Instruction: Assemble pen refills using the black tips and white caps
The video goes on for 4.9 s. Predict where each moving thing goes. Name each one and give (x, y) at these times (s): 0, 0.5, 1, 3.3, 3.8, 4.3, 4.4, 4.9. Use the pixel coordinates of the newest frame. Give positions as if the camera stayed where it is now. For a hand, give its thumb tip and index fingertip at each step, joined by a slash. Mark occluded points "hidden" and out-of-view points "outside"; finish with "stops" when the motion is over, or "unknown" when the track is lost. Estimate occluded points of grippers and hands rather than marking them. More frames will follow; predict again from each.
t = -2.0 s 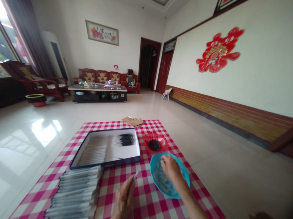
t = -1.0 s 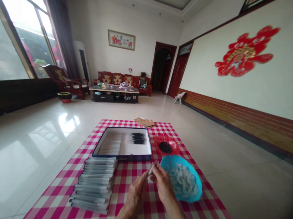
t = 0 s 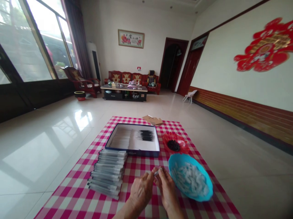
clear pen with black end: (153, 175) (154, 175) (139, 173) hidden hidden hidden hidden hidden
translucent white pen cap: (158, 173) (158, 174) (146, 172) hidden hidden hidden hidden hidden
clear pen barrel: hidden hidden hidden (149, 149) (145, 159) (144, 158) (145, 160) (155, 170)
black ink refill: (142, 150) (142, 150) (142, 150) (142, 150) (142, 150) (151, 154) (153, 155) (166, 160)
left hand: (151, 179)/(156, 169) (153, 181)/(156, 173) (133, 176)/(137, 174) (151, 145)/(152, 150) (146, 158)/(149, 160) (145, 157)/(148, 160) (145, 157)/(149, 159) (156, 170)/(160, 166)

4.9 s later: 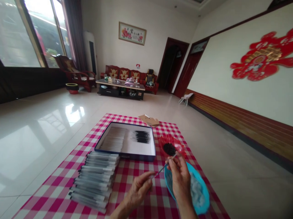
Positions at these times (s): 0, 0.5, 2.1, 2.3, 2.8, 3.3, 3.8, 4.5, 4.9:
clear pen barrel: (150, 178) (152, 184) (137, 180) (136, 179) (137, 180) (138, 181) (137, 177) stops
black ink refill: (163, 168) (163, 179) hidden hidden hidden hidden hidden hidden hidden
small black pen tip: hidden hidden hidden hidden (160, 171) (153, 176) (152, 178) stops
left hand: (152, 179)/(155, 173) (153, 187)/(157, 179) (147, 178)/(152, 175) (146, 177)/(151, 174) (145, 179)/(150, 174) (145, 180)/(149, 174) (147, 178)/(151, 175) (147, 180)/(151, 179) (146, 180)/(150, 179)
right hand: (171, 159)/(175, 151) (172, 174)/(174, 168) unknown

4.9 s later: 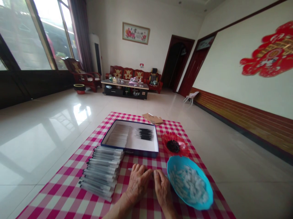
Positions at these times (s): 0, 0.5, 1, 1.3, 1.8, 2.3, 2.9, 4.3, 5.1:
clear pen barrel: (141, 171) (141, 171) (141, 171) (141, 171) (142, 170) (141, 164) (149, 166) (153, 171) (153, 170)
left hand: (149, 174)/(153, 174) (149, 175)/(153, 173) (149, 175)/(153, 173) (149, 174)/(153, 173) (151, 179)/(154, 179) (143, 164)/(143, 160) (150, 169)/(152, 166) (152, 174)/(155, 171) (152, 173)/(155, 174)
right hand: (156, 171)/(153, 177) (156, 172)/(153, 177) (156, 171)/(153, 178) (156, 173)/(152, 175) (157, 171)/(154, 178) (148, 175)/(144, 185) (182, 174)/(177, 171) (167, 163)/(163, 159) (160, 162)/(158, 158)

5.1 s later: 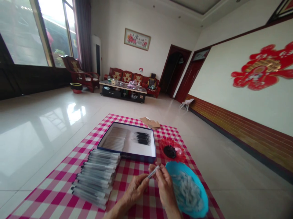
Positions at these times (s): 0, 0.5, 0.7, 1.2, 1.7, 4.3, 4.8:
translucent white pen cap: (157, 168) (155, 170) (154, 170) (153, 173) (152, 173) hidden hidden
left hand: (149, 178)/(152, 180) (147, 178)/(150, 182) (146, 179)/(150, 180) (144, 182)/(149, 180) (143, 183)/(148, 179) (125, 138)/(126, 134) (149, 158)/(149, 162)

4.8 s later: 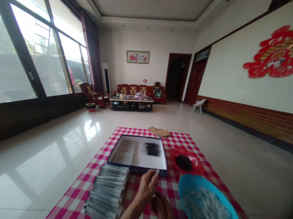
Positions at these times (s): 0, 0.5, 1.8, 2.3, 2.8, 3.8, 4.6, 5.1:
clear pen barrel: (156, 175) (150, 175) (149, 173) (154, 177) (162, 193) (159, 191) (150, 192) (149, 190)
black ink refill: hidden hidden hidden (160, 152) (175, 189) (163, 191) hidden hidden
translucent white pen cap: hidden hidden hidden hidden hidden hidden (191, 183) (168, 188)
left hand: (157, 171)/(158, 176) (151, 174)/(154, 175) (149, 171)/(154, 173) (154, 176)/(159, 174) (163, 196)/(168, 191) (159, 192)/(162, 188) (158, 190)/(163, 186) (156, 190)/(162, 184)

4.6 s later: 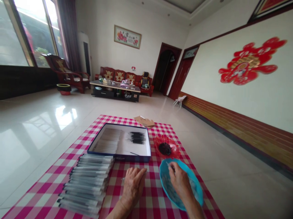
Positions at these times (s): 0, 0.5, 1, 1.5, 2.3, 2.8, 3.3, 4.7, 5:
translucent white pen cap: (171, 165) (152, 172) (172, 173) hidden hidden hidden hidden hidden hidden
small black pen tip: hidden hidden hidden hidden (158, 157) (148, 170) (146, 171) (145, 173) (144, 173)
left hand: (142, 174)/(147, 170) (140, 175)/(146, 169) (140, 175)/(145, 169) (140, 175)/(146, 169) (140, 175)/(146, 169) (140, 174)/(144, 168) (141, 174)/(146, 169) (141, 175)/(145, 174) (141, 175)/(143, 178)
right hand: (170, 167)/(167, 166) (154, 172)/(151, 168) (171, 170)/(169, 169) (168, 150)/(166, 148) (158, 158)/(157, 155) (149, 172)/(147, 168) (148, 173)/(146, 169) (146, 173)/(144, 174) (146, 171)/(143, 178)

